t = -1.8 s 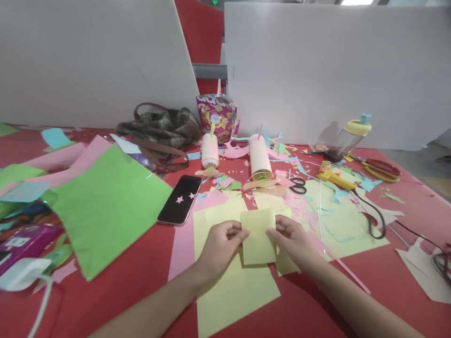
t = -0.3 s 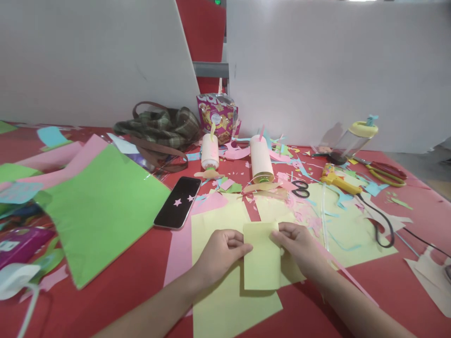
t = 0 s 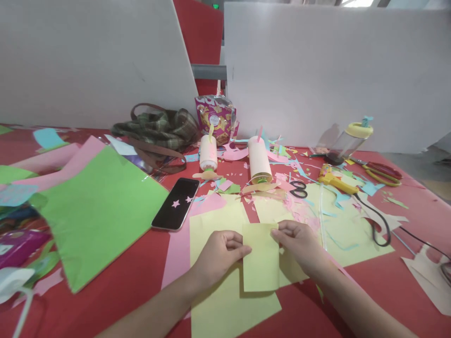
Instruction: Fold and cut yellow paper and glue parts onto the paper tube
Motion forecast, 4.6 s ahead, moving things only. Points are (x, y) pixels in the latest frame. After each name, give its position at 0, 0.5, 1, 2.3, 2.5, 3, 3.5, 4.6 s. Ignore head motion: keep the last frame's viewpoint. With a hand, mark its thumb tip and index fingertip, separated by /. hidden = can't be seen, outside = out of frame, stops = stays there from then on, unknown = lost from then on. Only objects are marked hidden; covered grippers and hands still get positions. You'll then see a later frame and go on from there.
small yellow paper sheet: (261, 257) (260, 261) (256, 256) (251, 247) (251, 245) (254, 246) (253, 249) (254, 264)
left hand: (253, 249)/(243, 254) (252, 251)/(243, 255) (251, 245)/(238, 248) (244, 232)/(245, 249) (245, 235)/(250, 248) (250, 239)/(253, 249) (247, 235)/(244, 256) (251, 241)/(245, 261)
right hand: (271, 231)/(274, 239) (272, 226)/(276, 238) (280, 230)/(269, 219) (261, 252)/(266, 256) (262, 250)/(267, 255) (262, 246)/(267, 253) (258, 251)/(264, 257) (266, 234)/(274, 249)

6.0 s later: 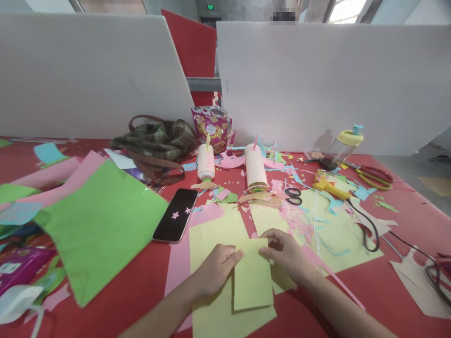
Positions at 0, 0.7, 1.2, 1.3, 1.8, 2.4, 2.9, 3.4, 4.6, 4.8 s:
small yellow paper sheet: (252, 273) (254, 267) (251, 272) (249, 273) (246, 268) (247, 265) (246, 260) (241, 253) (239, 265) (229, 231)
left hand: (246, 251)/(229, 267) (244, 249)/(234, 272) (251, 249)/(249, 263) (249, 248)/(248, 261) (237, 243)/(237, 258) (243, 244)/(246, 256) (238, 235)/(241, 248) (233, 228)/(233, 240) (232, 234)/(231, 243) (215, 219)/(214, 226)
right hand: (261, 247)/(265, 250) (263, 244)/(260, 249) (257, 255)/(253, 252) (254, 255)/(249, 251) (253, 251)/(251, 260) (256, 251)/(255, 260) (257, 245)/(260, 256) (261, 240)/(260, 250) (268, 256)/(263, 259) (271, 246)/(270, 250)

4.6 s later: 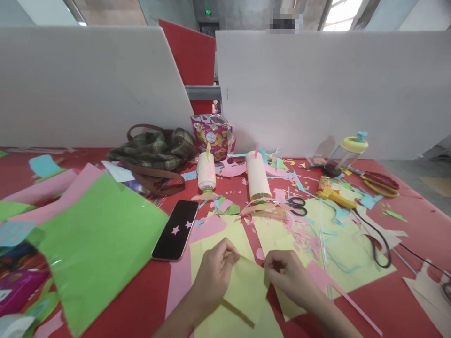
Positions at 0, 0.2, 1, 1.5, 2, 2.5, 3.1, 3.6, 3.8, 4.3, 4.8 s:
small yellow paper sheet: (245, 288) (233, 251) (248, 291) (253, 295) (245, 284) (249, 293) (251, 284) (247, 276) (246, 272) (242, 278) (243, 270)
left hand: (236, 253)/(235, 263) (218, 237)/(217, 245) (244, 264)/(248, 260) (249, 271)/(253, 284) (234, 251)/(234, 263) (244, 259)/(243, 273) (238, 257)/(238, 272) (231, 248)/(230, 260) (232, 246)/(233, 256) (221, 241)/(222, 253) (228, 238)/(228, 239)
right hand: (275, 276)/(270, 280) (278, 265)/(277, 270) (257, 271)/(254, 282) (261, 275)/(258, 283) (270, 273)/(266, 279) (262, 273)/(255, 272) (272, 278)/(268, 284) (278, 268)/(274, 275) (279, 267)/(276, 273) (278, 265)/(277, 273) (269, 269)/(256, 273)

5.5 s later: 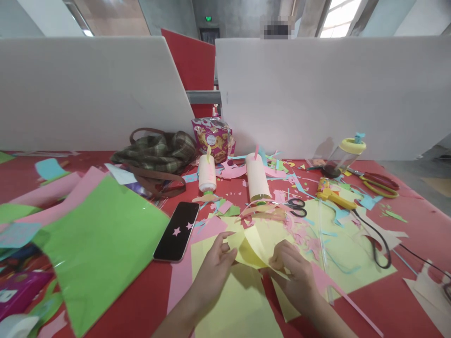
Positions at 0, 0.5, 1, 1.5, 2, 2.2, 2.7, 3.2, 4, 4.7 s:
small yellow paper sheet: (250, 251) (258, 250) (255, 253) (257, 273) (256, 299) (254, 301) (251, 300) (246, 276) (243, 262) (248, 258)
left hand: (238, 247)/(236, 237) (229, 246)/(228, 233) (230, 248)/(231, 233) (244, 260)/(247, 247) (253, 272)/(255, 279) (251, 270)/(252, 279) (247, 273)/(248, 285) (226, 248)/(225, 262) (228, 241)/(220, 255) (229, 242)/(235, 247)
right hand: (266, 266)/(280, 280) (283, 247)/(282, 253) (285, 250)/(276, 249) (269, 254)/(267, 246) (258, 270)/(254, 274) (258, 271)/(255, 277) (261, 278)/(256, 287) (273, 266)/(268, 271) (261, 274)/(252, 258) (276, 262)/(269, 271)

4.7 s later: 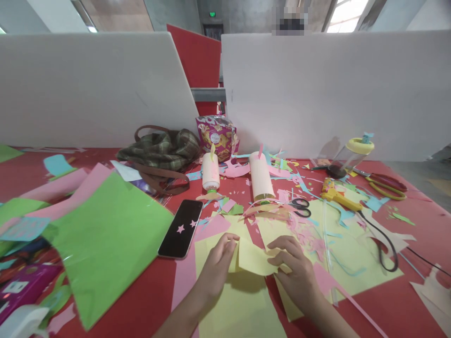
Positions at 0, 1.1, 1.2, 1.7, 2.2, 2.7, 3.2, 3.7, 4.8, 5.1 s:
small yellow paper sheet: (252, 257) (253, 275) (253, 275) (266, 275) (267, 276) (267, 267) (269, 265) (266, 252) (267, 249) (269, 248)
left hand: (234, 241)/(239, 245) (236, 252)/(243, 251) (234, 255)/(242, 248) (238, 265)/(249, 247) (233, 268)/(248, 247) (245, 262)/(248, 243) unknown
right hand: (280, 262)/(274, 270) (274, 253)/(271, 243) (275, 253)/(270, 240) (273, 244)/(271, 249) (274, 246)/(270, 244) (276, 246)/(271, 235) (278, 247)/(270, 236) (279, 247)/(273, 236) (283, 253)/(274, 239) (283, 252)/(276, 238)

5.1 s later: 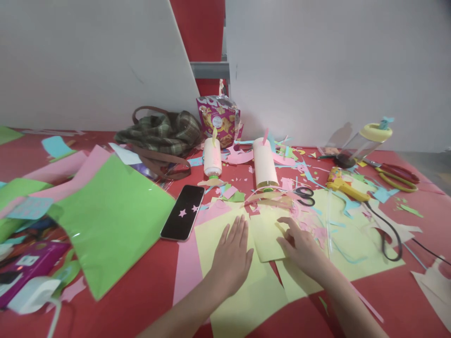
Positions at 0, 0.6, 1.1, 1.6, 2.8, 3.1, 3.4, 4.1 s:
small yellow paper sheet: (270, 235) (272, 233) (266, 235) (261, 236) (267, 249) (267, 254) (268, 255) (264, 254)
left hand: (251, 248)/(249, 224) (252, 248)/(248, 224) (249, 242)/(239, 213) (243, 231)/(241, 234) (255, 250)/(252, 267) (256, 250)/(251, 269) (259, 253)/(251, 272) (258, 249)/(247, 266)
right hand: (284, 239)/(278, 225) (293, 242)/(282, 232) (289, 243)/(274, 239) (291, 244)/(282, 219) (266, 253)/(264, 238) (265, 258)/(261, 242) (263, 258)/(262, 249) (266, 257)/(264, 255)

